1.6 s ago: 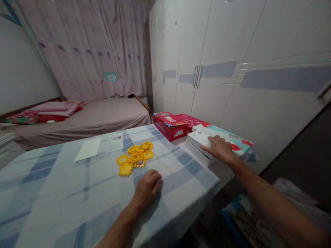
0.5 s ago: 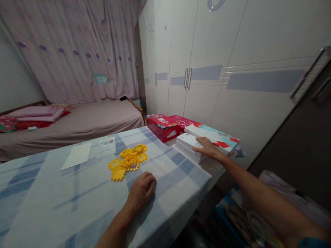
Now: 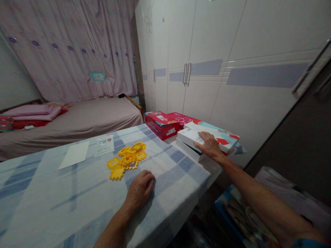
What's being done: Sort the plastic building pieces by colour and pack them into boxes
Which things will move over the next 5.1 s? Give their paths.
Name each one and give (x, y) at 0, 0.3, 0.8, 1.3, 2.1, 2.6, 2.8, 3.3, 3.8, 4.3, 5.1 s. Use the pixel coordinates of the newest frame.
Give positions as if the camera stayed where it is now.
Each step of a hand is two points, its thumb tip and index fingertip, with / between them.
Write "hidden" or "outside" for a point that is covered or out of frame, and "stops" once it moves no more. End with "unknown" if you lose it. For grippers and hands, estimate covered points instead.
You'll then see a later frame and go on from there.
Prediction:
white cardboard box lid: (192, 140) (185, 134) (127, 177) (91, 213) stops
white card with teal print: (104, 145) (104, 145) (104, 145) (104, 145) (104, 139) (103, 135) (96, 137) (132, 139) (194, 137) (195, 139) (193, 141)
left hand: (152, 179)/(156, 182) (154, 176)/(155, 175) (113, 171)/(118, 173) (73, 179)/(77, 186) unknown
right hand: (195, 142)/(197, 134) (196, 136)/(190, 136) (154, 160)/(148, 169) (146, 150)/(144, 148) (147, 150)/(146, 148) (147, 150)/(147, 149) (148, 151)/(147, 150) (140, 151)/(137, 148) (204, 138)/(201, 134) (207, 138)/(205, 134) (193, 148)/(195, 142)

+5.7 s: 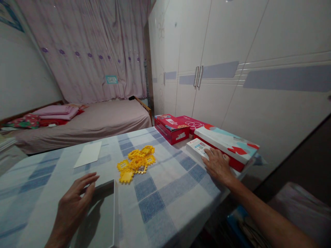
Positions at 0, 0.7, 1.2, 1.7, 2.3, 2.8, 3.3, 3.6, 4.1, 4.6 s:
white cardboard box lid: (99, 216) (99, 216) (99, 216) (114, 218) (124, 210) stops
bunch of yellow plastic frames: hidden hidden hidden hidden (146, 154) (152, 156) (120, 221) stops
left hand: (96, 184)/(99, 179) (77, 173)/(80, 169) (96, 171)/(98, 167) (111, 186)/(116, 177) (116, 182)/(121, 177) stops
right hand: (205, 157)/(206, 151) (187, 160)/(186, 150) (137, 173)/(136, 153) (139, 169)/(137, 159) (146, 158)/(142, 154) (144, 153)/(141, 148) (133, 166)/(132, 155) (141, 156)/(146, 144) (145, 155)/(145, 150) (150, 145)/(151, 147)

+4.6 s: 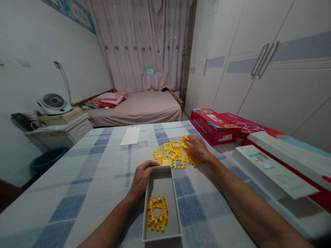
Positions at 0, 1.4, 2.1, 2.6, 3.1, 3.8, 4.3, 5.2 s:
bunch of yellow pieces with window tile: (188, 147) (160, 223) stops
bunch of yellow plastic tiles: hidden (173, 156) (179, 149) (162, 199) stops
bunch of yellow plastic frames: hidden hidden hidden hidden hidden (179, 152) (180, 153) (183, 160)
right hand: (187, 141)/(187, 142) (171, 164)/(170, 149) (182, 146)/(177, 145) (163, 160)/(160, 156) (174, 151)/(179, 143) (175, 158)/(176, 146) (178, 154)/(177, 146) (180, 168)/(175, 158)

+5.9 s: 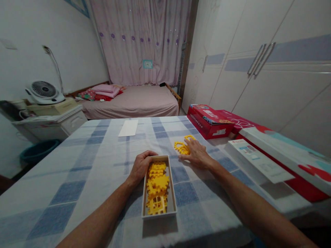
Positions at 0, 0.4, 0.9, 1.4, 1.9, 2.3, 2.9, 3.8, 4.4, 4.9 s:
solid yellow square tiles: hidden hidden (188, 145) (191, 145) (162, 193) (162, 193) (162, 193) (162, 193) (162, 193) (160, 197)
small bunch of yellow pieces: hidden hidden hidden (200, 165) (200, 165) (199, 161) (178, 147) (175, 146) (159, 165) (157, 173)
right hand: (179, 156)/(183, 141) (181, 156)/(181, 147) (186, 150)/(182, 143) (195, 143)/(188, 139) (179, 162)/(174, 154) (199, 166)/(197, 155) (178, 154)/(176, 142) (175, 151)/(175, 141) (164, 172)/(156, 156) (164, 196)/(161, 188)

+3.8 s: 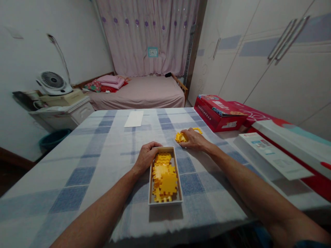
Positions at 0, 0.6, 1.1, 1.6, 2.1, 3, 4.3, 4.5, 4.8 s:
small bunch of yellow pieces: (181, 138) (164, 156) (163, 164) (163, 164) hidden hidden hidden hidden hidden
yellow pentagon frame: (181, 141) (181, 141) (181, 141) (180, 142) (171, 150) (164, 166) hidden hidden hidden
yellow square frame: (197, 131) (197, 131) (197, 131) (197, 131) (197, 131) (197, 132) (161, 185) stops
left hand: (160, 150)/(162, 150) (160, 149)/(163, 149) (159, 149)/(163, 149) (166, 151)/(166, 148) (161, 144)/(167, 148) (164, 146)/(166, 149) (150, 143)/(153, 143) (136, 128)/(131, 125) (141, 125)/(132, 123)
right hand: (180, 143)/(181, 133) (170, 162)/(162, 147) (170, 185)/(166, 178) (182, 146)/(179, 139) (173, 157)/(171, 144) (199, 126)/(197, 128) (187, 148)/(182, 148) (186, 150)/(181, 150) (186, 151)/(181, 152)

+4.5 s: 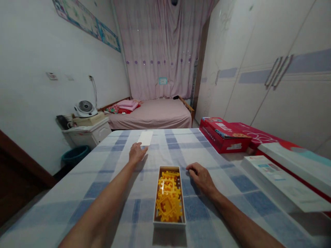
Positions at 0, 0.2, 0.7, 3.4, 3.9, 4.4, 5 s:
white cardboard box lid: (170, 196) (170, 196) (170, 196) (245, 189) (252, 190) stops
white card with red print and blank back: (145, 138) (145, 137) hidden (248, 177) (258, 179) (255, 179) (255, 179)
right hand: (191, 170)/(186, 170) (191, 171)/(186, 172) (191, 173)/(186, 174) (269, 188)/(262, 174) (279, 197)/(272, 183) (215, 184)/(209, 174) (202, 171)/(198, 167)

